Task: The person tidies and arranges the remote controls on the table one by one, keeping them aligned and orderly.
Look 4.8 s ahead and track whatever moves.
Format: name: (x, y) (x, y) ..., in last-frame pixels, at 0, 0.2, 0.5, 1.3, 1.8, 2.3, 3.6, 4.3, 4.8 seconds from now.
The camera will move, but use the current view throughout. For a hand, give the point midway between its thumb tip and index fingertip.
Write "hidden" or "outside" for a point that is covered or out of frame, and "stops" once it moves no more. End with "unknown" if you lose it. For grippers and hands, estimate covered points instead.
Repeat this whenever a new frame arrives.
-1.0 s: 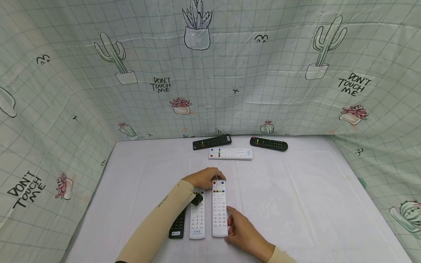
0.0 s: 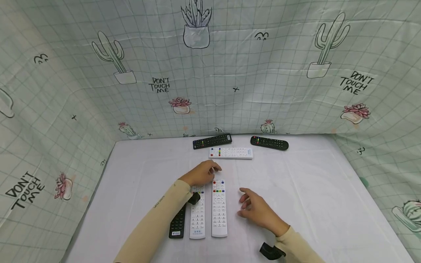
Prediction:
white remote control with blue logo: (231, 153) (231, 153) (231, 153) (231, 153) (231, 153) (231, 153) (238, 169) (242, 181) (245, 189)
left hand: (219, 171) (216, 166) (212, 159) (210, 153) (212, 152) (212, 151) (219, 160) (226, 164) (230, 168)
right hand: (240, 201) (247, 187) (253, 172) (258, 157) (253, 154) (252, 153) (260, 177) (262, 195) (259, 206)

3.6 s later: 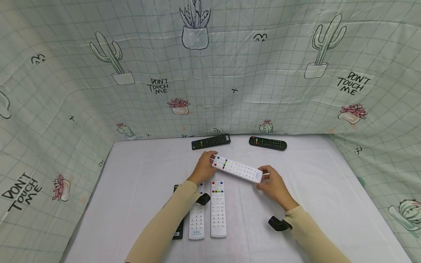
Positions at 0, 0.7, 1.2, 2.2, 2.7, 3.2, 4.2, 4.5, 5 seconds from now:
white remote control with blue logo: (237, 169) (241, 182) (244, 189) (245, 205) (244, 208) stops
left hand: (218, 160) (225, 165) (229, 169) (238, 179) (239, 182) (240, 183) (231, 176) (219, 171) (198, 161)
right hand: (259, 177) (261, 195) (259, 206) (253, 220) (251, 223) (248, 225) (251, 218) (255, 205) (254, 182)

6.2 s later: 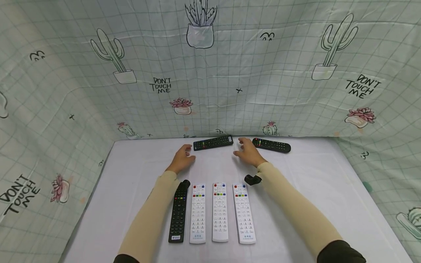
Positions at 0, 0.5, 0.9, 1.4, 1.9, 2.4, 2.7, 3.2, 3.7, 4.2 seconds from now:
long black remote control with white label: (213, 143) (213, 143) (214, 144) (214, 151) (215, 156) (222, 159) (228, 163) (238, 171) (245, 177) (249, 185)
left hand: (195, 150) (197, 149) (198, 149) (197, 152) (198, 156) (204, 158) (210, 160) (218, 162) (225, 165) (231, 169)
right hand: (238, 145) (232, 142) (231, 143) (232, 150) (233, 156) (243, 161) (250, 167) (260, 177) (266, 187) (270, 196)

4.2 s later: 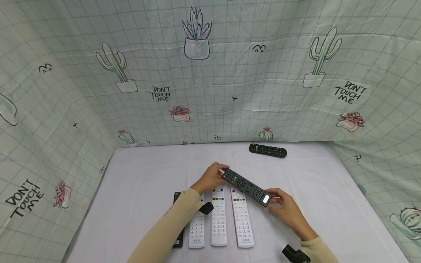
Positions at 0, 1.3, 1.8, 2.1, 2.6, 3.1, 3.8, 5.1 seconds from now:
long black remote control with white label: (246, 188) (256, 199) (259, 205) (260, 208) (262, 211) (262, 213) stops
left hand: (228, 174) (241, 179) (246, 181) (249, 182) (253, 184) (255, 187) (257, 189) (256, 191)
right hand: (266, 199) (274, 216) (272, 221) (271, 223) (271, 226) (269, 228) stops

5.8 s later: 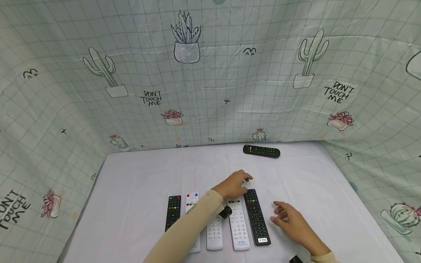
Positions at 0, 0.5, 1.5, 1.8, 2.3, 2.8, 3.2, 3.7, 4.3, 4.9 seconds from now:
rounded black remote control: (262, 151) (262, 151) (262, 151) (261, 151) (260, 154) (257, 161) (256, 166) (256, 169) (258, 175) (261, 184)
left hand: (250, 183) (241, 170) (239, 160) (239, 159) (239, 158) (240, 160) (240, 163) (241, 166) (241, 173) (245, 179)
right hand: (272, 209) (278, 181) (277, 154) (275, 153) (273, 156) (271, 162) (270, 167) (271, 171) (274, 180) (279, 190)

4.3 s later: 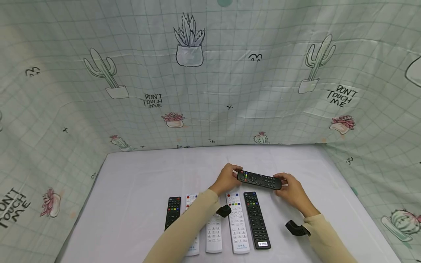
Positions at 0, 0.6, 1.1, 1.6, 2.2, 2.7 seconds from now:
rounded black remote control: (259, 180) (263, 189) (268, 198) (274, 206) (276, 211) (276, 213)
left hand: (242, 176) (246, 182) (252, 184) (259, 189) (267, 190) (268, 190)
right hand: (275, 184) (279, 194) (283, 207) (286, 219) (285, 225) (283, 226)

